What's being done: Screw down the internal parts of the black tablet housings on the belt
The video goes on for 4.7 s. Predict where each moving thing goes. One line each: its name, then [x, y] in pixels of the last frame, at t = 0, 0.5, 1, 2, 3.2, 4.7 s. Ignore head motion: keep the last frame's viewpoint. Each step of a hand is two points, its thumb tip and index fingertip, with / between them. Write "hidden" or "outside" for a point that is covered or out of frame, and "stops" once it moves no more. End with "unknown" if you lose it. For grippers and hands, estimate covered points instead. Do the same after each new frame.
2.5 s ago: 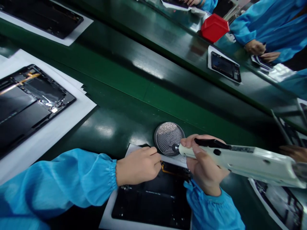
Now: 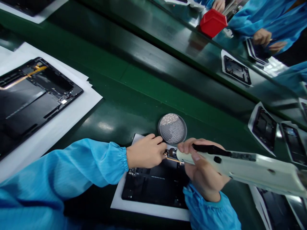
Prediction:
white electric screwdriver: [240, 167] [241, 173] [252, 178] [249, 175] [235, 163] [239, 148]
right hand: [192, 152]/[199, 145] [194, 160]/[200, 151] [202, 163]/[208, 151] [196, 160]/[205, 151] [190, 148]/[196, 142] [194, 136]/[202, 131]

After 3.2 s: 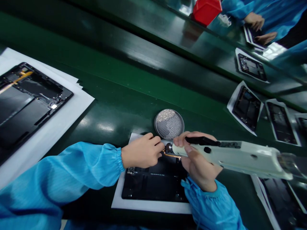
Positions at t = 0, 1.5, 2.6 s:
white electric screwdriver: [230, 157] [234, 141] [224, 146]
right hand: [185, 144]/[190, 137] [189, 132]/[196, 126] [181, 143]/[186, 132]

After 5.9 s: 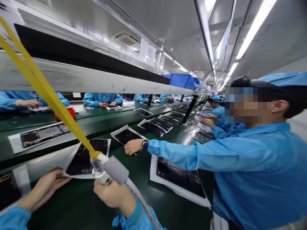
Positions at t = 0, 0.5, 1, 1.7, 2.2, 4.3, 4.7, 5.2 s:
white electric screwdriver: [101, 171] [125, 161] [125, 165] outside outside outside outside outside
black tablet housing on white sheet: hidden [87, 174] [75, 229] outside hidden hidden hidden hidden
right hand: [94, 184]/[97, 174] [117, 169]/[120, 165] [107, 177]/[114, 163] outside outside outside outside outside

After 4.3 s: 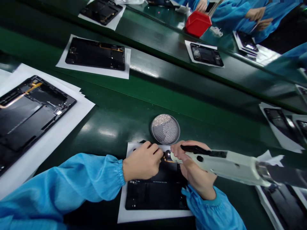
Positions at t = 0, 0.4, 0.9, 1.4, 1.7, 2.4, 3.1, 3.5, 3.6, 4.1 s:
white electric screwdriver: [218, 164] [216, 167] [234, 139] [219, 132] [216, 130] [229, 160] [214, 160] [210, 160] [192, 156] [240, 120]
left hand: [160, 161]/[155, 159] [160, 160]/[155, 159] [163, 166]/[162, 157] [165, 171]/[164, 155] [164, 170]/[164, 155] [162, 165]/[160, 159] [162, 165]/[160, 158] [160, 164]/[159, 157] [153, 162]/[157, 157] [195, 132]/[206, 123]
right hand: [180, 155]/[183, 145] [176, 156]/[181, 150] [190, 131]/[197, 124] [182, 125]/[189, 120] [182, 124]/[188, 119] [187, 150]/[191, 140] [178, 151]/[181, 143] [170, 151]/[172, 147] [168, 152]/[171, 149] [221, 117]/[225, 117]

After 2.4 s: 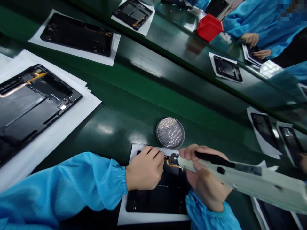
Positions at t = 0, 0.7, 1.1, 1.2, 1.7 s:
white electric screwdriver: [242, 177] [224, 173] [217, 172] [197, 165] [250, 133]
left hand: [163, 168]/[161, 162] [163, 168]/[162, 161] [162, 167]/[161, 160] [154, 164]/[159, 159] [198, 137]/[210, 129]
right hand: [195, 160]/[202, 150] [184, 159]/[189, 151] [175, 157]/[178, 154] [173, 158]/[177, 155] [233, 128]/[235, 129]

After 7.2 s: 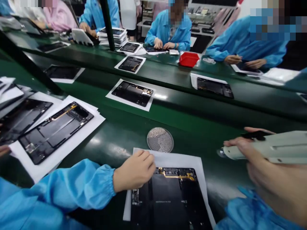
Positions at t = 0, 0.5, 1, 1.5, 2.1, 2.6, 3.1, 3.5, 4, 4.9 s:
white electric screwdriver: [295, 167] [223, 141] [199, 141] [189, 141] [191, 143] [189, 144] [201, 159] [197, 159] [191, 160] [189, 159]
black tablet housing on white sheet: [168, 201] [160, 191] [158, 193] [155, 191] [157, 194] [156, 194] [159, 188] stops
left hand: [147, 169]/[148, 166] [152, 163]/[152, 163] [149, 171]/[148, 172] [151, 167]/[148, 170] [151, 170]/[150, 170] [152, 168]/[151, 169] [150, 162]/[150, 165] [157, 161]/[156, 163] [161, 164]/[160, 164] [161, 164]/[160, 165]

